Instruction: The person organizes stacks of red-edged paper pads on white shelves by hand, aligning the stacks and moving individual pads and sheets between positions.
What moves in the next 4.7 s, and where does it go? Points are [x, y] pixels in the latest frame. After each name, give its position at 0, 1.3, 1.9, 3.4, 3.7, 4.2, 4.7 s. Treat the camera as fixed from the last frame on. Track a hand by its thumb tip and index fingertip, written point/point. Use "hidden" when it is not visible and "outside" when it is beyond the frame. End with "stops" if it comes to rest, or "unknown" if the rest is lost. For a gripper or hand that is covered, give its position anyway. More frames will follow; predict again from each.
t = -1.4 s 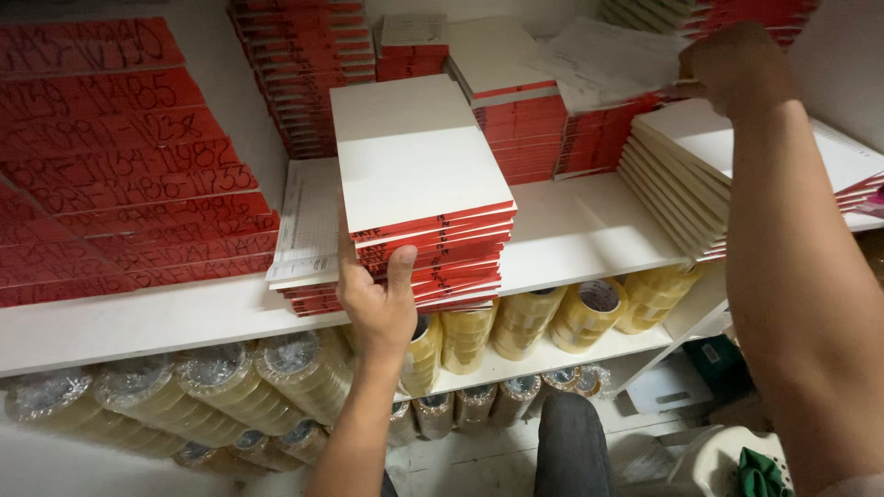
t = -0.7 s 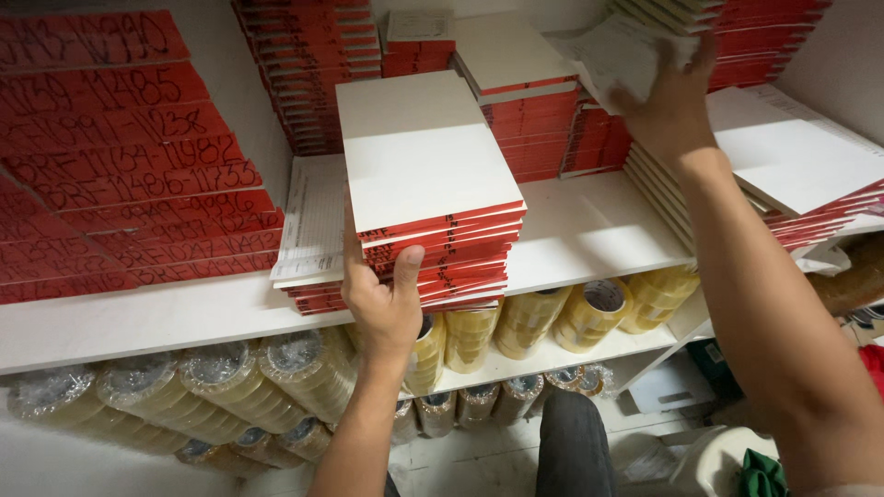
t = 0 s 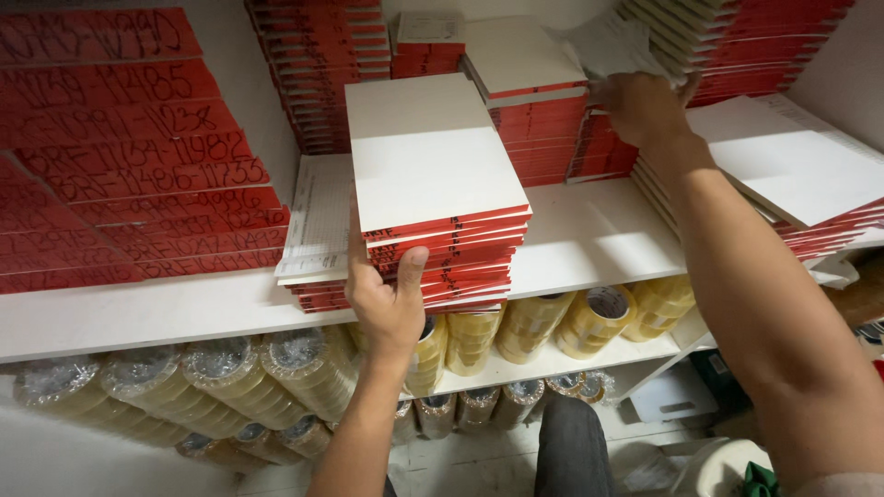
stack of red-edged paper pads: [780, 177] [780, 177] [828, 184] [821, 175] [816, 173] [816, 174] [800, 165]
loose printed paper sheets: [615, 52] [640, 65] stops
left hand: [418, 263]/[360, 217] [655, 345]/[657, 313] [792, 204]/[741, 174] [720, 210]/[692, 191] [723, 209]/[692, 191] [723, 200]/[673, 181] [702, 174]/[654, 157]
right hand: [622, 107]/[601, 102] [788, 273]/[797, 244] [810, 234]/[826, 214] [814, 216]/[820, 192] [806, 310]/[849, 284] [690, 453]/[693, 438] [693, 464]/[695, 451]

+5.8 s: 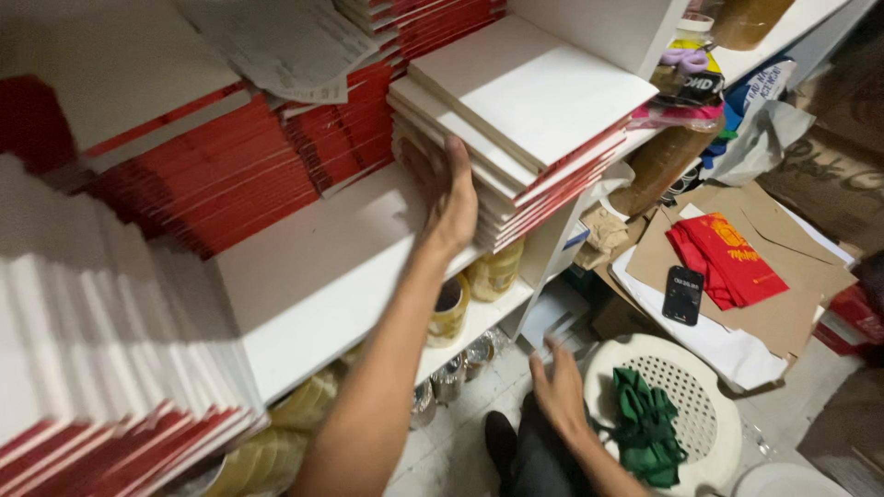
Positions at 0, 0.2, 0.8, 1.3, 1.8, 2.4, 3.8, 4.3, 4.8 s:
left hand: [450, 146]/[412, 141] [431, 146]/[407, 143] [468, 150]/[423, 117] [489, 157]/[441, 117] [483, 153]/[440, 115] [498, 161]/[453, 117] [469, 161]/[442, 138] [478, 152]/[445, 126] [456, 156]/[423, 143]
right hand: [534, 363]/[546, 341] [497, 280]/[569, 246] [498, 179]/[616, 131] [515, 175]/[631, 114] [526, 176]/[609, 101] [525, 174]/[650, 108] [496, 205]/[605, 148] [512, 198]/[600, 144] [491, 226]/[588, 162]

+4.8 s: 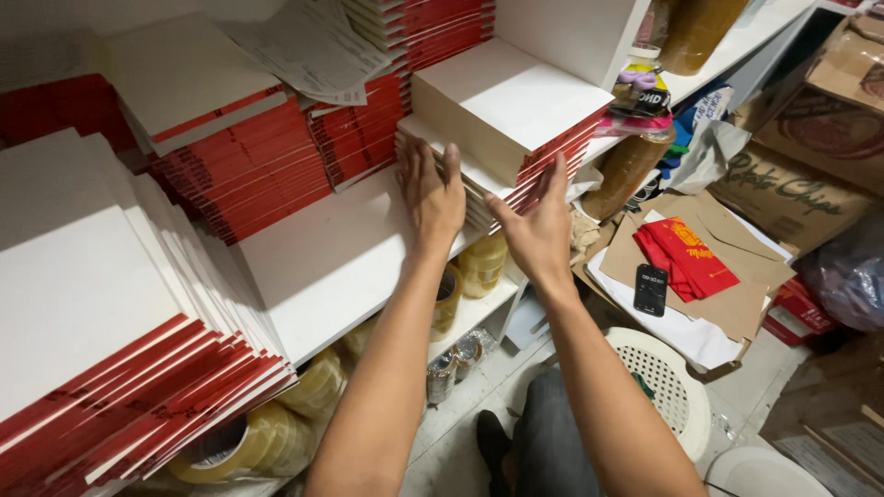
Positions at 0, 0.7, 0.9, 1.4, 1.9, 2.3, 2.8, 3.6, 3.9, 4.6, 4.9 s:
left hand: [456, 151]/[424, 144] [458, 145]/[434, 134] [454, 142]/[435, 137] [445, 147]/[416, 149] [456, 140]/[426, 141] [453, 136]/[432, 145] [421, 153]/[409, 155] [458, 143]/[428, 156] [447, 145]/[421, 156] [470, 155]/[420, 155] [452, 158]/[415, 162]
right hand: [487, 207]/[563, 154] [491, 198]/[567, 158] [502, 202]/[554, 168] [490, 213]/[557, 178] [499, 206]/[556, 171] [505, 204]/[550, 174] [483, 225]/[551, 189] [503, 212]/[550, 181] [478, 231]/[546, 192] [486, 225]/[552, 195] [489, 222]/[548, 194]

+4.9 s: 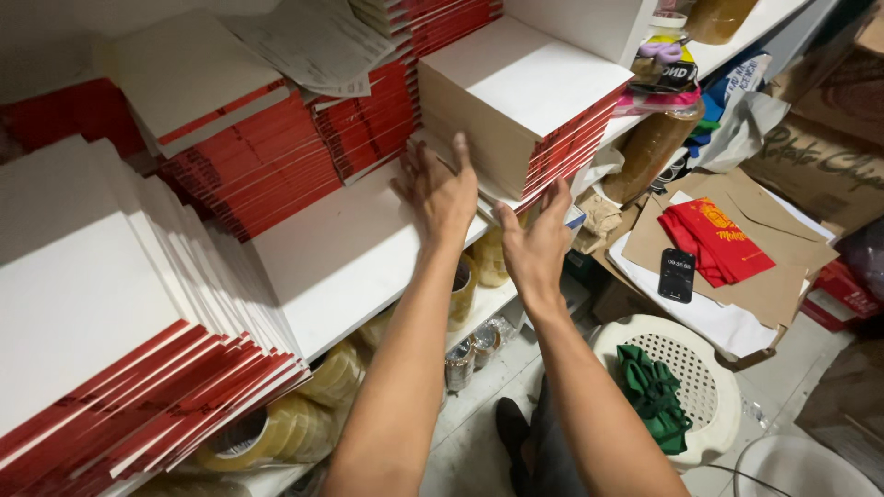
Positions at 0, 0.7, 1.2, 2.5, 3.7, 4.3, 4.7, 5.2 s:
left hand: [460, 147]/[423, 152] [442, 164]/[424, 149] [458, 156]/[437, 132] [457, 183]/[430, 150] [529, 179]/[451, 136] [543, 207]/[463, 144] [513, 212]/[469, 151] [489, 162]/[442, 145]
right hand: [500, 213]/[562, 182] [495, 216]/[551, 185] [501, 202]/[571, 165] [497, 227]/[560, 188] [510, 264]/[556, 191] [516, 175]/[565, 116] [510, 178]/[572, 117] [517, 173]/[571, 119]

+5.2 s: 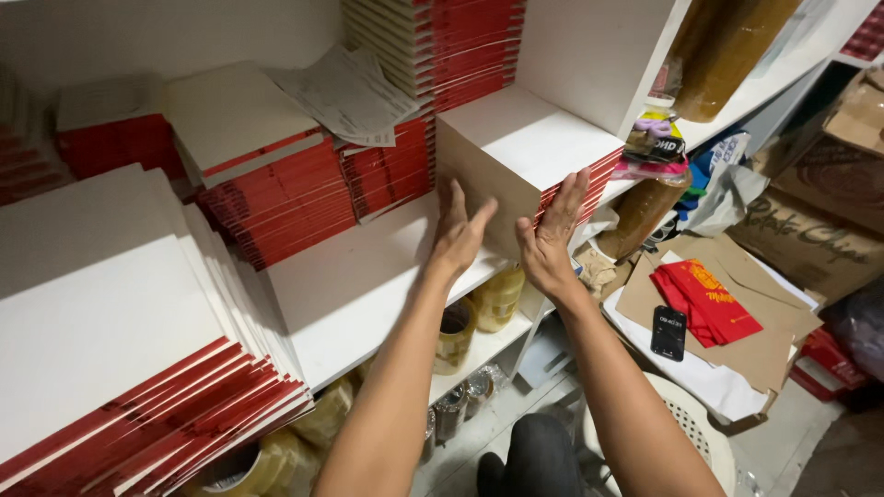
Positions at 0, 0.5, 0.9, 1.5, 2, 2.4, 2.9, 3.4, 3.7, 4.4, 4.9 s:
left hand: [499, 209]/[454, 191] [469, 161]/[454, 158] [485, 159]/[465, 175] [475, 174]/[456, 188] [477, 182]/[457, 190] [473, 185]/[453, 187] [489, 223]/[468, 202] [486, 235]/[474, 210] [484, 236]/[472, 207] [488, 215]/[473, 200] [491, 194]/[473, 198]
right hand: [523, 220]/[574, 177] [519, 226]/[575, 180] [517, 223]/[574, 179] [514, 224]/[571, 178] [513, 225]/[572, 179] [502, 232]/[570, 185] [504, 239]/[576, 186] [506, 252]/[572, 195] [505, 258]/[575, 194] [506, 226]/[571, 173] [509, 213]/[572, 157]

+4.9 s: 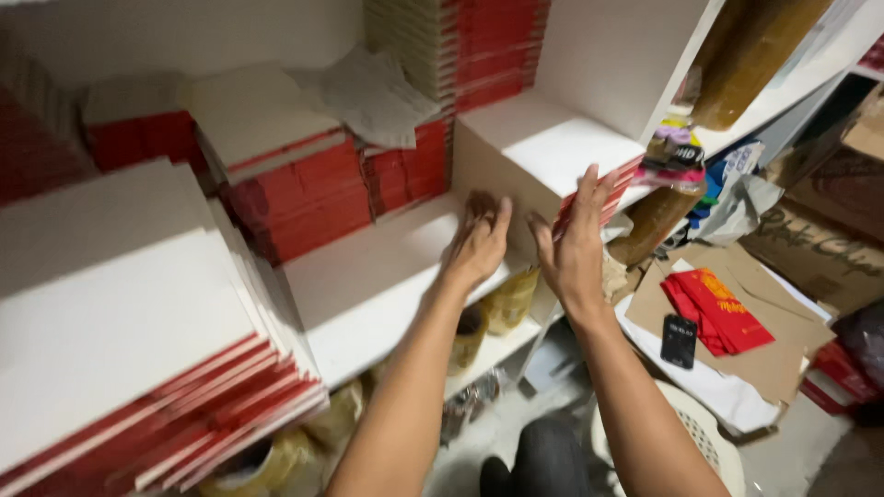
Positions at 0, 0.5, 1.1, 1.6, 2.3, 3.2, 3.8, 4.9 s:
left hand: [512, 206]/[491, 209] [511, 201]/[482, 194] [532, 206]/[483, 181] [531, 185]/[487, 164] [527, 192]/[479, 160] [525, 190]/[479, 161] [494, 175]/[460, 173] [519, 236]/[515, 231]
right hand: [529, 225]/[596, 171] [520, 221]/[600, 179] [534, 232]/[605, 182] [530, 243]/[599, 195] [612, 186]/[677, 173] [646, 160]/[691, 141] [607, 213]/[649, 187] [525, 270]/[587, 227]

